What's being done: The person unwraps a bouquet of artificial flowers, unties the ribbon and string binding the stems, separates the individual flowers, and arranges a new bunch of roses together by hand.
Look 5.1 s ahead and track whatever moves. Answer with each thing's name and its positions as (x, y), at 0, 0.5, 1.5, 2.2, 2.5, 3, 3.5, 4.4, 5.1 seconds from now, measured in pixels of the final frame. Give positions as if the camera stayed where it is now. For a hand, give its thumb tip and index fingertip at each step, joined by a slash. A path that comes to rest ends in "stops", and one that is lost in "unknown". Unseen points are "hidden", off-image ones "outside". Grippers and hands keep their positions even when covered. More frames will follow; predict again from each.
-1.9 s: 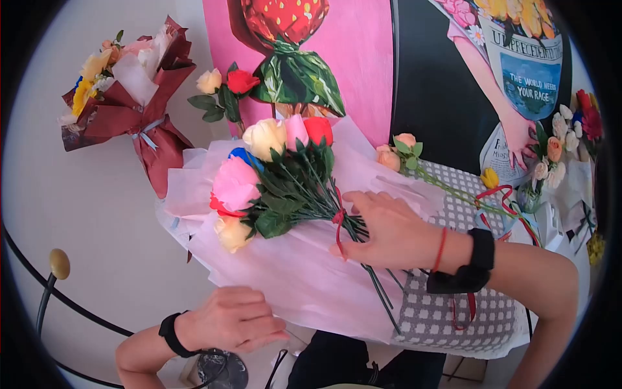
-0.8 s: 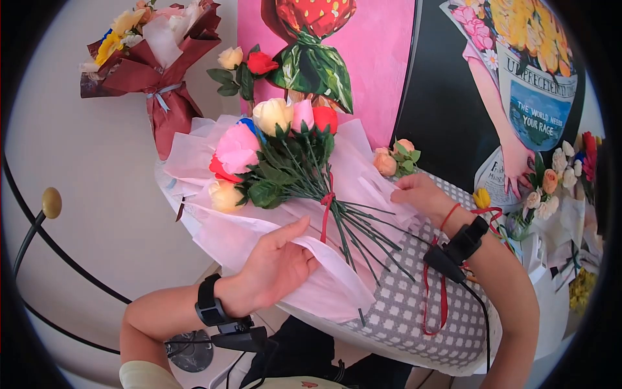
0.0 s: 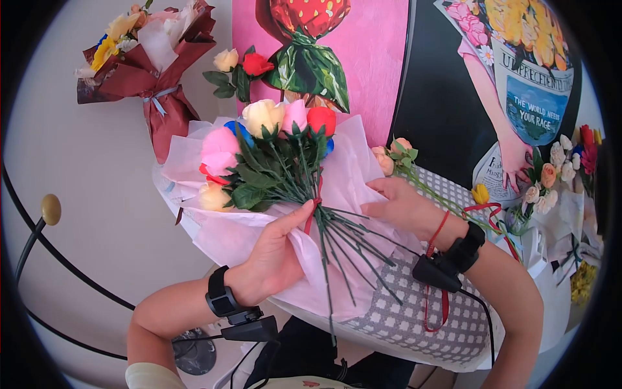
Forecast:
bunch of multicolored artificial roses: (272, 167) (275, 158) (279, 173) (258, 144) (253, 39) (328, 41) (379, 97) (382, 154) hidden
pale pink tissue wrapping sheet: (340, 185) (352, 179) (351, 188) (344, 154) (389, 75) (459, 91) outside outside outside
left hand: (307, 203)/(328, 205) (293, 200)/(311, 197) (314, 217)/(330, 219) (306, 216)/(321, 211) (310, 138)/(322, 142) (391, 133)/(394, 138) unknown
right hand: (361, 210)/(356, 196) (388, 162)/(384, 178) (367, 199)/(359, 189) (323, 212)/(330, 166) (382, 112)/(370, 121) (405, 116)/(393, 104) (372, 197)/(383, 135) (398, 226)/(395, 179) (553, 118)/(527, 82)

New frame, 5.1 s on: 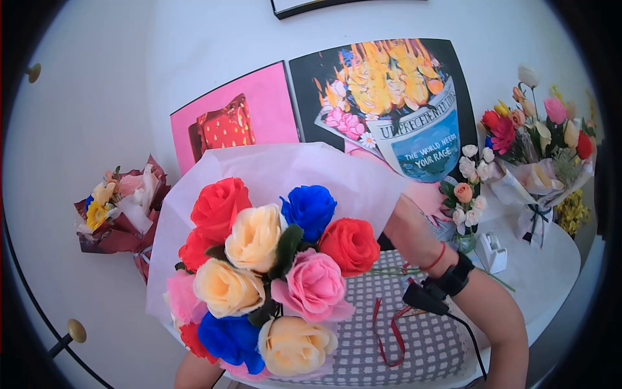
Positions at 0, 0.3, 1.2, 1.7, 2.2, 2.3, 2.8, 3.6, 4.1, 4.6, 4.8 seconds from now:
bunch of multicolored artificial roses: hidden hidden hidden hidden hidden hidden hidden (240, 230) (191, 245) stops
pale pink tissue wrapping sheet: (282, 170) (294, 185) (264, 209) (297, 260) (291, 213) (275, 215) (253, 228) (351, 174) (244, 194) stops
right hand: (378, 196)/(358, 180) (391, 188)/(371, 194) (414, 219)/(415, 214) (371, 204)/(365, 194) (370, 200)/(371, 195) (375, 202)/(372, 200) (342, 185)/(344, 179) (339, 263)/(330, 245) (279, 285)/(278, 250) (301, 265)/(306, 258) (297, 267)/(304, 261)

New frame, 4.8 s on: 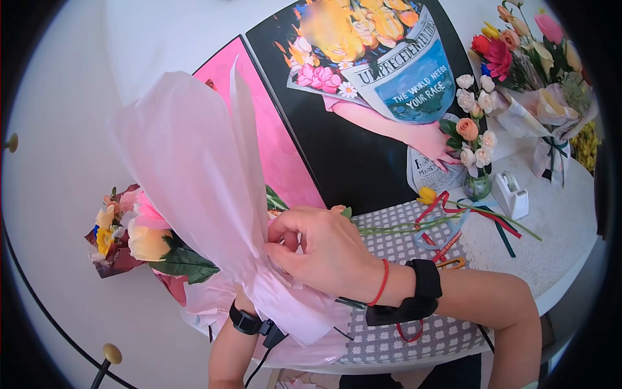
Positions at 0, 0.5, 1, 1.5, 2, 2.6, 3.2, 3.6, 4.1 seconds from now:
bunch of multicolored artificial roses: (170, 243) (167, 247) (167, 254) (170, 251) (167, 251) (182, 214) (203, 208) (231, 213) (212, 206)
pale pink tissue wrapping sheet: (209, 185) (205, 190) (213, 199) (224, 201) (222, 201) (264, 187) (281, 184) (327, 147) (295, 183)
left hand: (237, 247)/(278, 228) (231, 246)/(272, 225) (230, 238)/(269, 215) (251, 258)/(268, 239) (255, 241)/(284, 218) (261, 235)/(285, 217) (266, 244)/(287, 235) (277, 248)/(290, 237) (259, 239)/(291, 228)
right hand: (273, 250)/(281, 241) (273, 254)/(284, 246) (283, 247)/(283, 238) (282, 256)/(282, 234) (300, 250)/(283, 223) (282, 276)/(281, 234) (285, 250)/(283, 197) (281, 248)/(286, 232) (276, 245)/(274, 237)

